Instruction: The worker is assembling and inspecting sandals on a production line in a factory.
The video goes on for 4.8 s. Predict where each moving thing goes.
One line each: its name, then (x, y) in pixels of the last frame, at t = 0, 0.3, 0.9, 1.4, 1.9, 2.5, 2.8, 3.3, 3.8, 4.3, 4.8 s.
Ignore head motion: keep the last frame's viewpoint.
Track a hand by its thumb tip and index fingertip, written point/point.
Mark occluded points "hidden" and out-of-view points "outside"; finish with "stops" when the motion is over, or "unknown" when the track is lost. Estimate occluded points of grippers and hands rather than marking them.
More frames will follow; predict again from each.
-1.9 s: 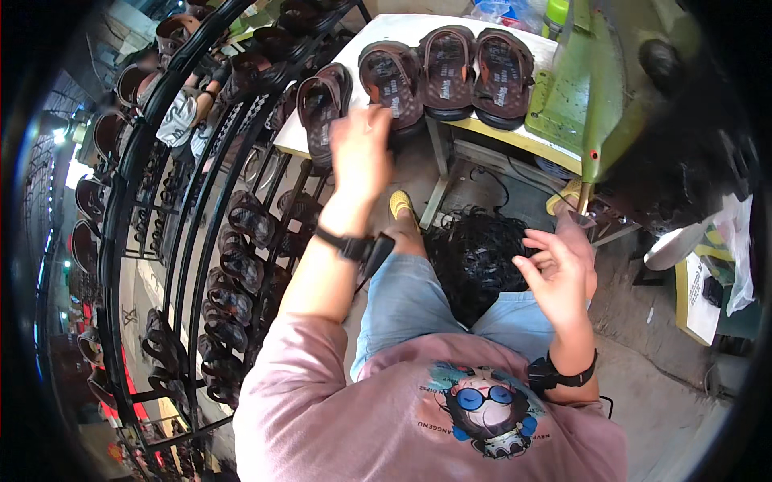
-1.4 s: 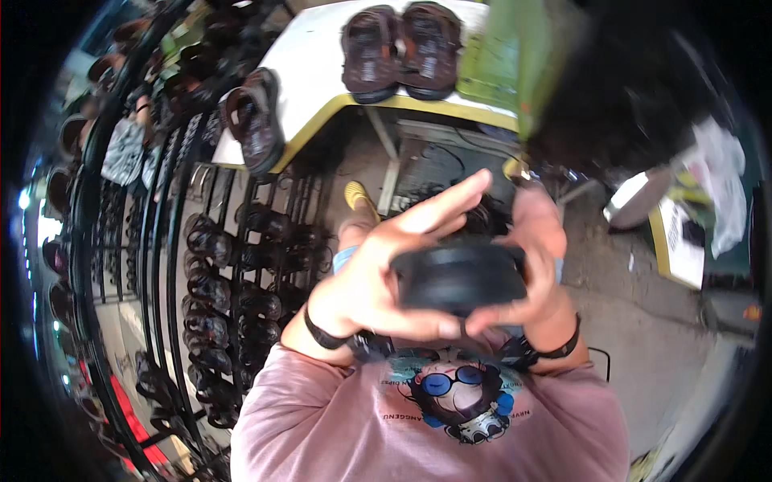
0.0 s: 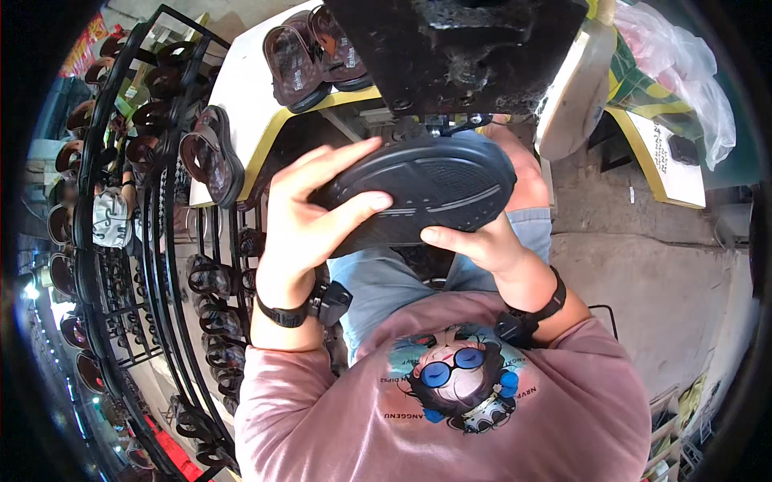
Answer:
brown sandal with black sole: (416, 193) (422, 208) (444, 186) (461, 188) (433, 186) (465, 197) (409, 227) (239, 112) (232, 120) stops
brown sandal with black sole: (296, 66) (296, 66) (296, 66) (296, 66) (296, 66) (296, 66) (296, 66) (296, 66) (371, 243) (532, 206) (482, 177)
left hand: (392, 206)/(376, 144) (393, 235)/(366, 191) (453, 221)/(442, 169) (355, 206)/(371, 168) (450, 202)/(410, 156) (425, 199)/(417, 177) (374, 196)/(360, 161) (281, 146)/(279, 135) (417, 318)/(412, 266) (508, 212)/(511, 180) (410, 204)/(411, 156)
right hand: (427, 238)/(424, 180) (451, 227)/(455, 190) (474, 183)/(518, 172) (489, 229)/(493, 183) (394, 222)/(393, 181) (489, 213)/(505, 152) (435, 218)/(463, 166) (452, 192)/(459, 170) (405, 255)/(408, 198) (492, 364)/(493, 335) (593, 209)/(568, 169)

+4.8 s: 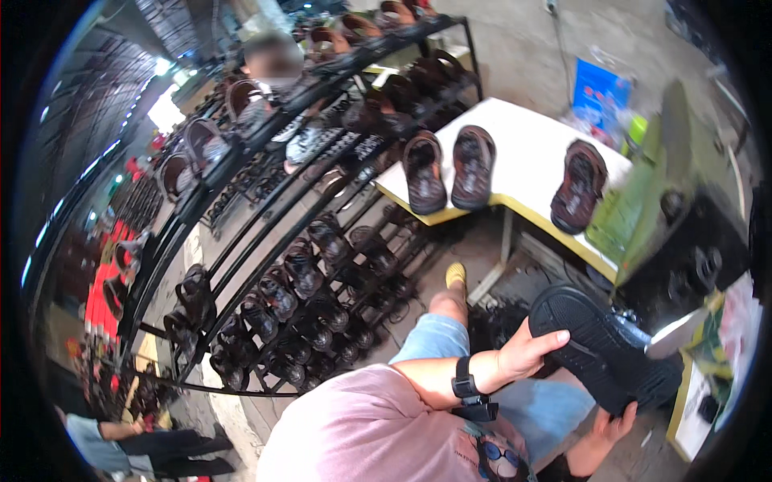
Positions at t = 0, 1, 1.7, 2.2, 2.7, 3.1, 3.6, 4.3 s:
brown sandal with black sole: (597, 349) (557, 320) (579, 347) (581, 355) (546, 319) (565, 344) (576, 348) (521, 167)
left hand: (565, 335)/(578, 308) (551, 314)/(565, 287) (566, 358)/(577, 321) (529, 327)/(542, 304) (538, 253)/(529, 229) (574, 343)/(575, 320) (573, 326)/(575, 303) (551, 230)/(567, 214)
right hand: (630, 416)/(636, 381) (560, 332)/(584, 317) (603, 346)/(652, 337) (576, 399)/(596, 368) (536, 341)/(551, 319) (542, 359)/(589, 339) (593, 362)/(612, 337) (537, 359)/(557, 332)

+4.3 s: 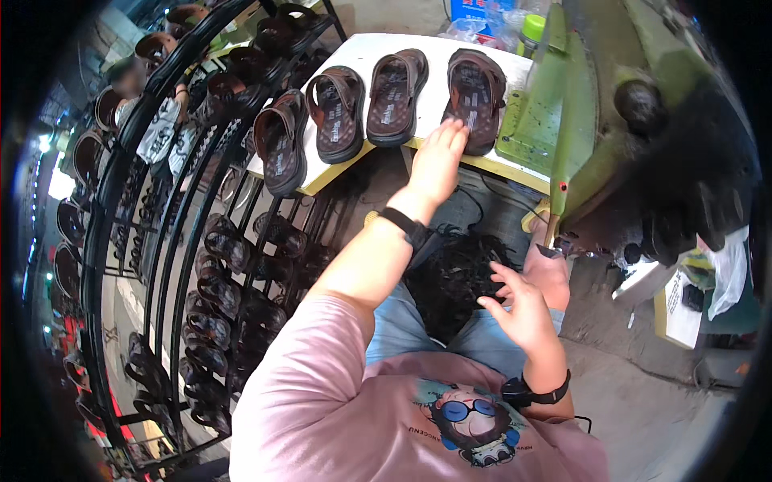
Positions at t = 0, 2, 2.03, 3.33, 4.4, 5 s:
brown sandal with black sole: (474, 99) (509, 282) (504, 282) (543, 286) (526, 291) (472, 117)
left hand: (453, 155)/(467, 132) (462, 282)/(461, 232) (460, 283)/(457, 234) (465, 280)/(474, 241) (514, 282)/(511, 259) (480, 186)/(483, 154)
right hand: (482, 301)/(495, 264) (501, 306)/(517, 260) (504, 301)/(521, 263) (551, 328)/(557, 290) (524, 312)/(560, 279) (480, 290)/(491, 275)

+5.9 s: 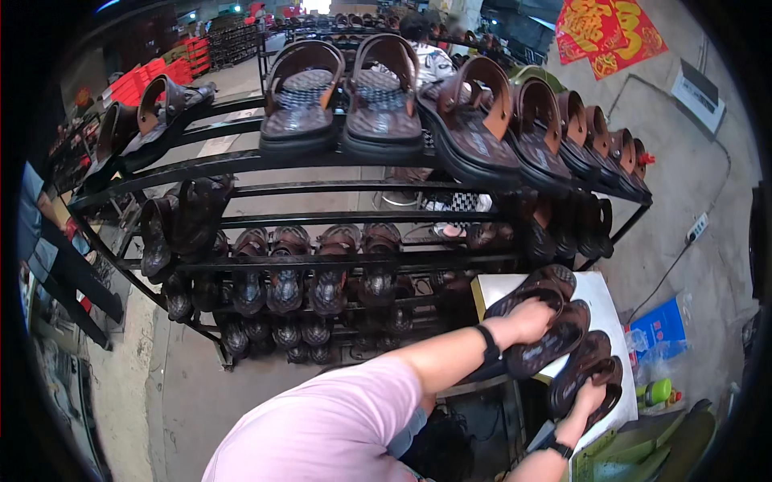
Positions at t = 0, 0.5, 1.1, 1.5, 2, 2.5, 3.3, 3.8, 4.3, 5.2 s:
brown sandal with black sole: (531, 293) (309, 231) (340, 215) stops
brown sandal with black sole: (551, 337) (371, 243) (396, 217) stops
brown sandal with black sole: (578, 371) (448, 267) (447, 219) stops
brown sandal with black sole: (606, 388) (503, 262) (493, 225) stops
brown cross-strap sandal: (250, 268) (250, 268) (250, 268) (255, 257) (308, 309) (493, 362) (542, 304) stops
brown cross-strap sandal: (287, 268) (287, 268) (287, 268) (291, 272) (340, 334) (520, 400) (570, 334) stops
brown cross-strap sandal: (333, 268) (333, 268) (333, 268) (330, 273) (385, 351) (544, 440) (589, 365) stops
brown cross-strap sandal: (379, 263) hidden hidden hidden (428, 355) (587, 462) (609, 392) stops
left hand: (549, 325)/(548, 319) (350, 255)/(341, 239) (395, 311)/(394, 277) (282, 270)/(266, 255) (326, 331)/(324, 321) (496, 413)/(499, 397) (560, 331)/(558, 316) (559, 332)/(560, 317) (561, 333)/(561, 317) (565, 340)/(562, 320)
right hand: (589, 378)/(596, 373) (469, 283)/(481, 272) (447, 274)/(461, 256) (345, 279)/(357, 257) (393, 366)/(410, 360) (548, 458)/(562, 453) (587, 376)/(602, 384) (591, 378)/(598, 387) (591, 378)/(600, 386) (592, 380)/(603, 390)

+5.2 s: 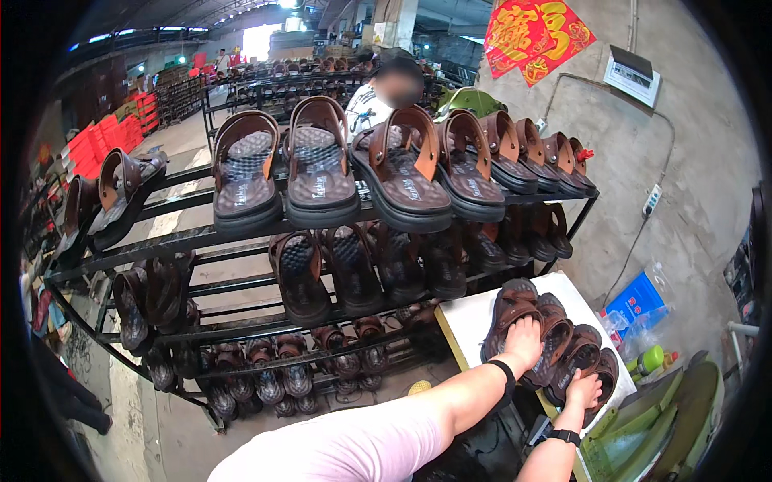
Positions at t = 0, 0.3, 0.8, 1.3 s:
left hand: (541, 344)/(533, 327) (540, 345)/(530, 325) (538, 347)/(525, 323) (497, 374)/(501, 344)
right hand: (579, 372)/(593, 378) (578, 372)/(593, 378) (543, 369)/(577, 355) (531, 372)/(543, 360)

